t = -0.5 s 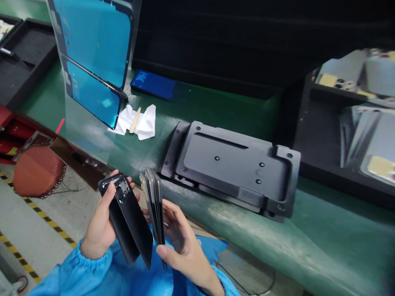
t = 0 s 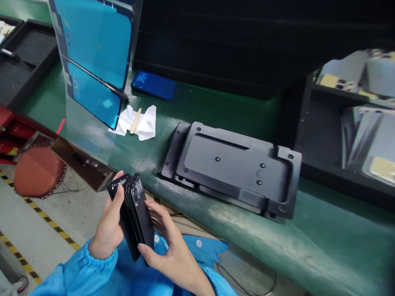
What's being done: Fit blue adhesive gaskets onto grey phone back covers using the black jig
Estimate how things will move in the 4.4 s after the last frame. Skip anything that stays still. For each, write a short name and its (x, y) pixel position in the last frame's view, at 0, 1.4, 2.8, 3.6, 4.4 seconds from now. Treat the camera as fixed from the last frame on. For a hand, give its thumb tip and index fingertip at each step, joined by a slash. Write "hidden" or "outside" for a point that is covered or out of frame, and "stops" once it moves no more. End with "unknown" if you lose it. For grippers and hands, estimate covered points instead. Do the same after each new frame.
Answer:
stack of phone back covers, black inner faces: (122, 212) (117, 232) (119, 233) (111, 237) (124, 238)
stack of grey phone back covers with yellow film: (139, 217) (181, 236) (171, 231) (170, 229) (168, 227)
left hand: (120, 183)/(121, 173) (120, 175)/(136, 178) (122, 174)/(137, 180) (117, 175)/(137, 181) (106, 173)/(132, 176)
right hand: (140, 245)/(144, 203) (209, 292)/(167, 221) (194, 265)/(165, 208) (191, 262)/(167, 207) (186, 255)/(167, 204)

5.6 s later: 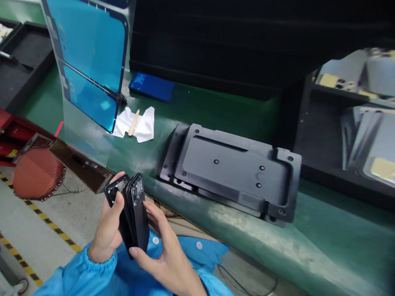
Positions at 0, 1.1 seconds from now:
stack of phone back covers, black inner faces: (120, 210) (119, 229)
stack of grey phone back covers with yellow film: (137, 214) (180, 227)
left hand: (122, 191)/(123, 175) (123, 173)/(140, 169)
right hand: (132, 246)/(142, 202) (203, 278)/(170, 215)

